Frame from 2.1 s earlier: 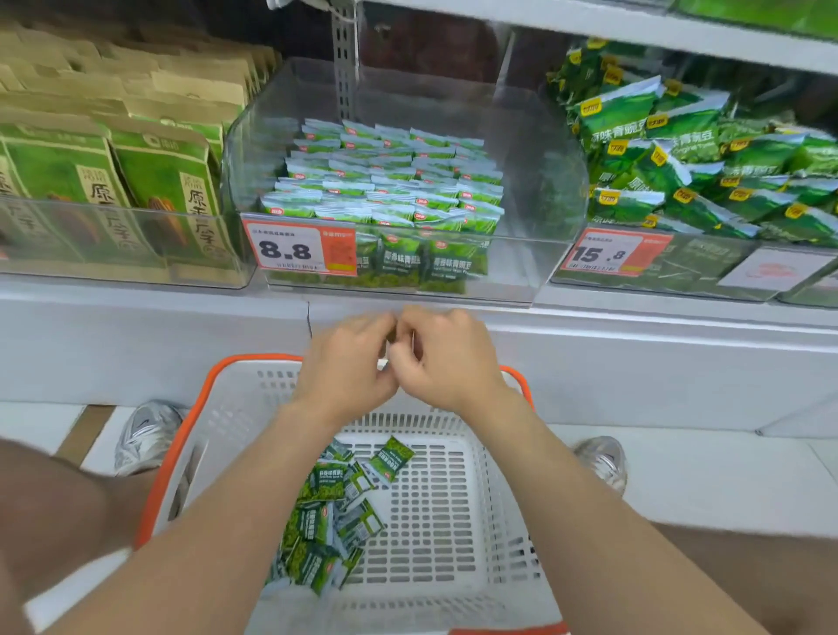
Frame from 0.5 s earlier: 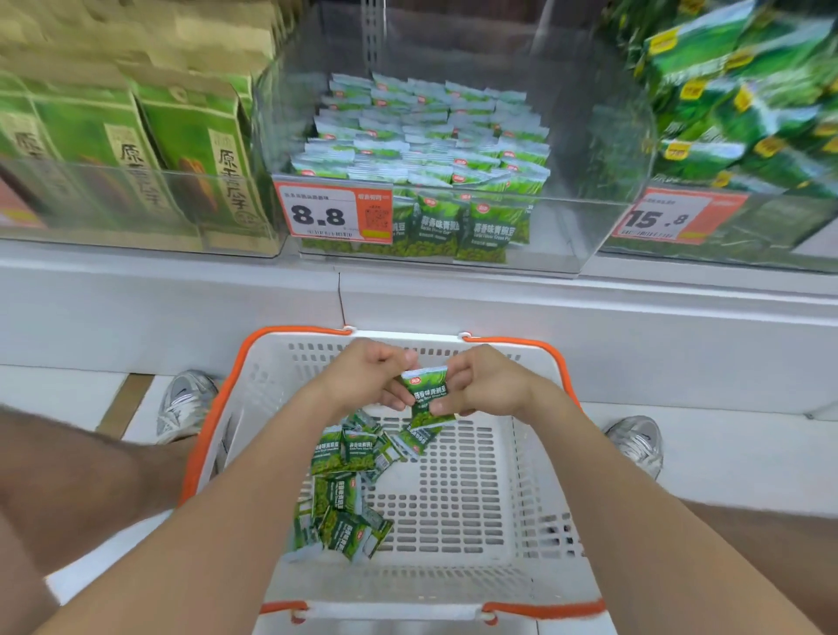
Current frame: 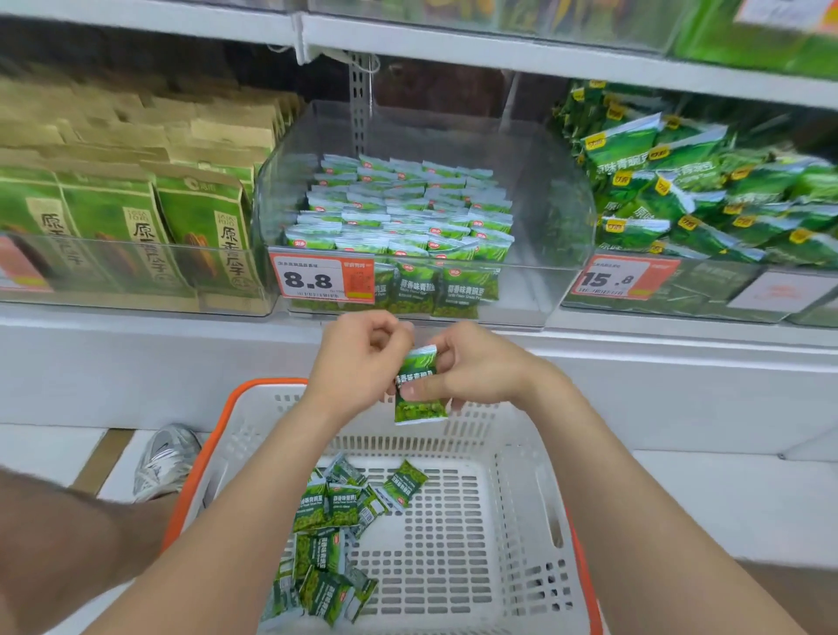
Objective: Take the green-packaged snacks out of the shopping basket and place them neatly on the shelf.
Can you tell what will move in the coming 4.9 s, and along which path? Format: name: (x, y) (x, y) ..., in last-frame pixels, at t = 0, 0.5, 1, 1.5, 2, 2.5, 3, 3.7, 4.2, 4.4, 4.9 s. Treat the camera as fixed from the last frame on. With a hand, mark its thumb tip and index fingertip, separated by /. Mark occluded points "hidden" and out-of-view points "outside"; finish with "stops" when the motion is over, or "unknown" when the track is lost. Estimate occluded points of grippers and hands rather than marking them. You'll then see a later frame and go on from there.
small green pea snack packet: (419, 385) (510, 202) (499, 269) (499, 279) (497, 277) (494, 270) stops
small green pea snack packet: (405, 482) (405, 482) (405, 482) (405, 482) (405, 482) (405, 482) (396, 484) (423, 523) (389, 473) (400, 458) (437, 343)
left hand: (408, 324)/(411, 347) (422, 280)/(439, 241) (417, 297)/(432, 267) (422, 294)/(435, 258) (412, 281)/(435, 256) (403, 401)/(409, 402) (364, 477)/(358, 494) (345, 493)/(352, 498) (379, 445)/(374, 468) (386, 423)/(388, 447) (405, 287)/(414, 305)
right hand: (405, 397)/(426, 389) (510, 200)/(508, 176) (516, 253)/(499, 250) (525, 248)/(491, 252) (507, 236)/(516, 228) (412, 380)/(424, 388) (420, 494)/(401, 473) (438, 521)/(426, 496) (383, 484)/(390, 471) (397, 471)/(403, 447) (431, 349)/(442, 333)

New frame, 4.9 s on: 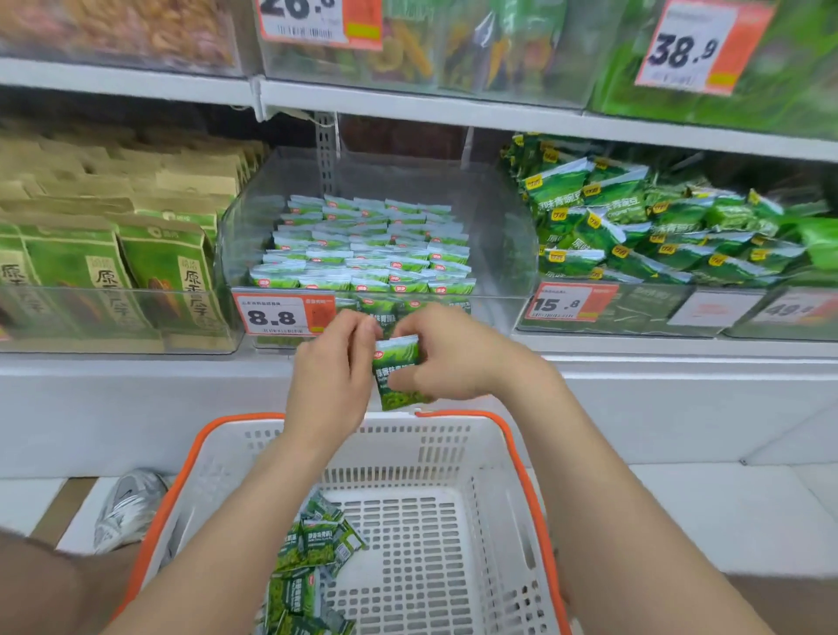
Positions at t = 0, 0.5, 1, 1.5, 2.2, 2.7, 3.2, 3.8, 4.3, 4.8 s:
small green pea snack packet: (397, 372) (447, 264) (455, 290) (465, 316) (456, 318) stops
small green pea snack packet: hidden hidden hidden hidden hidden hidden hidden hidden (365, 476) (397, 390)
left hand: (365, 320)/(376, 336) (430, 287)/(422, 305) (424, 296)/(404, 312) (430, 307)/(425, 301) (432, 319)/(396, 277) (411, 316)/(411, 262) (336, 493)/(347, 487) (295, 600)/(309, 577) (362, 478)/(362, 468) (368, 393)/(372, 371)
right hand: (392, 378)/(402, 362) (457, 277)/(434, 242) (462, 276)/(451, 273) (460, 280)/(470, 281) (448, 260)/(459, 257) (457, 232)/(455, 241) (378, 485)/(384, 490) (382, 550)/(382, 549) (347, 510)/(350, 446) (384, 387)/(399, 360)

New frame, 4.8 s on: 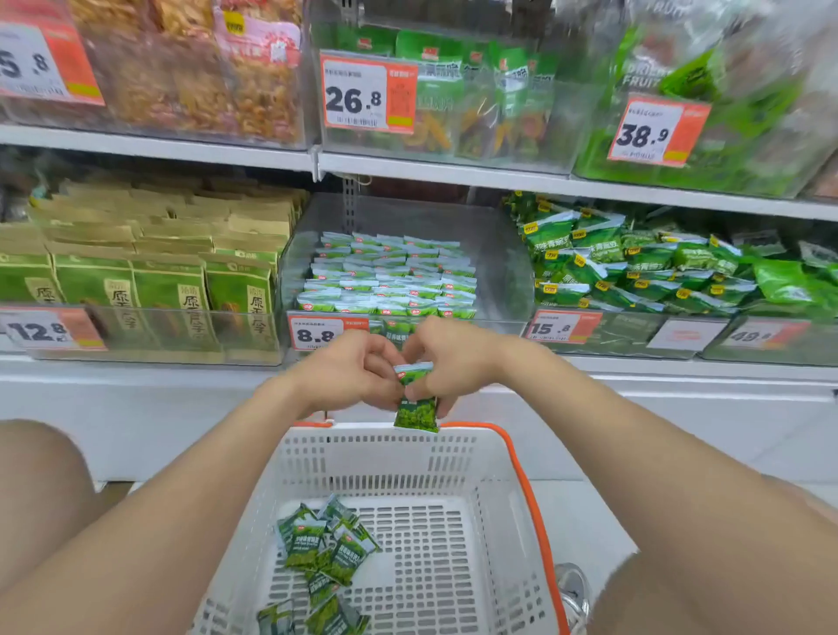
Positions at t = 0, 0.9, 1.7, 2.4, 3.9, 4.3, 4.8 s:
small green pea snack packet: (416, 397) hidden hidden (473, 256) stops
left hand: (395, 397)/(398, 379) (438, 293)/(418, 261) (417, 287)/(397, 254) (411, 280)/(396, 258) (410, 410)/(403, 417) (340, 528)/(335, 539) (343, 554)/(353, 549)
right hand: (409, 392)/(420, 371) (472, 230)/(465, 225) (444, 249)/(460, 254) (447, 268)/(448, 277) (444, 452)/(450, 452) (444, 535)/(440, 545) (414, 496)/(413, 499)

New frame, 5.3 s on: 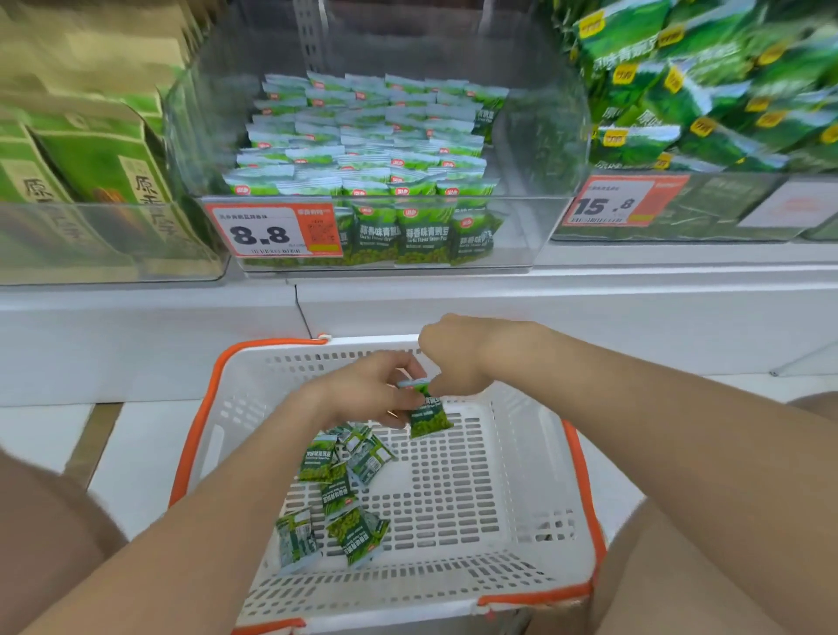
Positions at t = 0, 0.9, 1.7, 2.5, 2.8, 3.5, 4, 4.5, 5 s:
small green pea snack packet: (424, 407) (521, 64) hidden hidden (493, 122) stops
left hand: (423, 400)/(422, 386) (426, 189)/(436, 167) (475, 186)/(458, 197) (467, 150)/(455, 169) (450, 177)/(433, 195) (448, 220)/(453, 185) (447, 232)/(434, 170) (421, 214)/(408, 195) (411, 249)/(368, 264)
right hand: (427, 383)/(441, 368) (512, 75)/(536, 79) (497, 82)/(487, 58) (496, 106)/(490, 82) (484, 163)/(505, 185) (486, 174)/(485, 179) (511, 216)/(488, 190) (497, 218)/(502, 212) (464, 238)/(479, 239)

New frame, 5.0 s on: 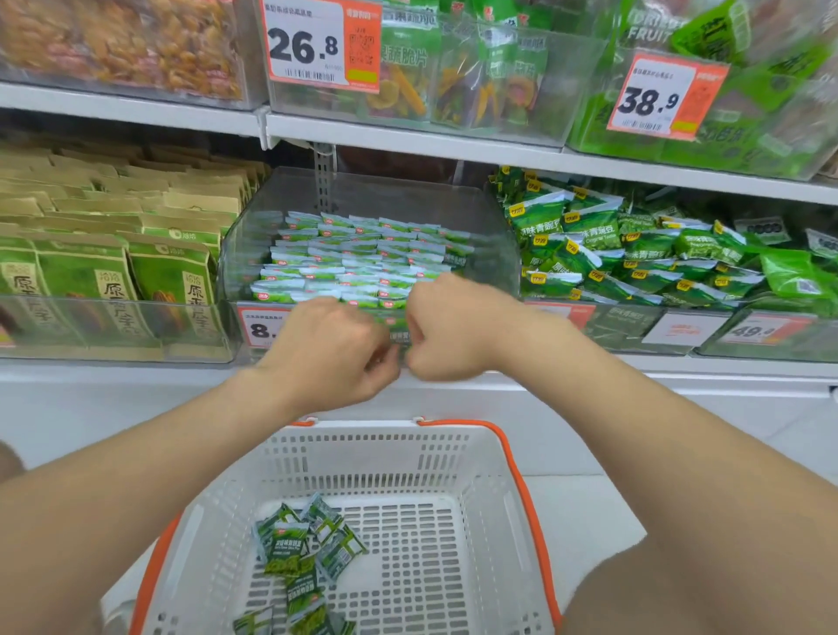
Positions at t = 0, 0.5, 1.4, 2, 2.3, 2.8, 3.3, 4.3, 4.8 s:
small green pea snack packet: hidden hidden (391, 526) (399, 399) (446, 250) hidden hidden (455, 270) (455, 270)
left hand: (389, 351)/(356, 361) (316, 550)/(309, 559) (364, 526)/(376, 513) (374, 389)/(389, 389) (384, 278)/(396, 267) (436, 287)/(421, 281) (430, 295)/(423, 281) (384, 424)/(363, 418) (300, 553)/(303, 557)
right hand: (426, 346)/(436, 348) (389, 545)/(391, 552) (411, 488)/(408, 488) (398, 391)/(432, 392) (447, 258)/(458, 252) (458, 262)/(448, 243) (462, 247)/(452, 230) (385, 407)/(388, 401) (410, 517)/(411, 533)

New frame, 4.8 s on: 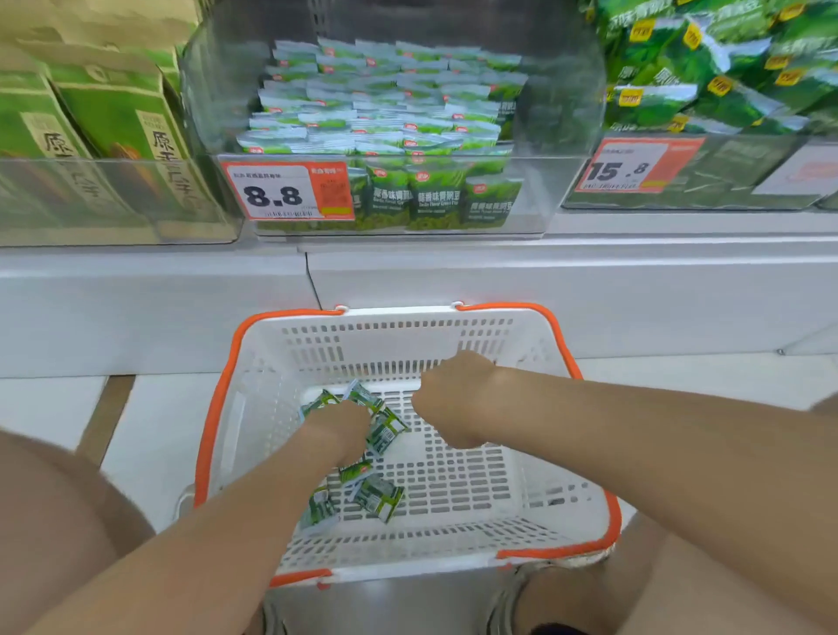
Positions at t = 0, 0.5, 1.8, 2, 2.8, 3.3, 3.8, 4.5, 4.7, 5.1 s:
small green pea snack packet: hidden hidden (451, 247) (483, 126) hidden hidden (508, 122) stops
small green pea snack packet: (385, 429) (385, 429) (385, 429) (385, 429) (385, 429) (385, 429) (385, 429) (390, 424) (390, 425) (424, 398)
left hand: (345, 433)/(349, 436) (335, 451)/(351, 427) (443, 278)/(433, 259) (449, 187)/(416, 176) (425, 128)/(408, 141) (435, 127)/(419, 116) (416, 270)/(416, 269) (389, 449)/(405, 417) (391, 445)/(405, 414) (427, 400)/(423, 377)
right hand: (454, 402)/(457, 417) (431, 396)/(429, 407) (452, 255)/(470, 251) (483, 127)/(494, 103) (519, 73)/(501, 55) (492, 69)/(484, 49) (451, 338)/(457, 335) (440, 384)/(439, 392) (438, 379)/(430, 383) (463, 347)/(456, 354)

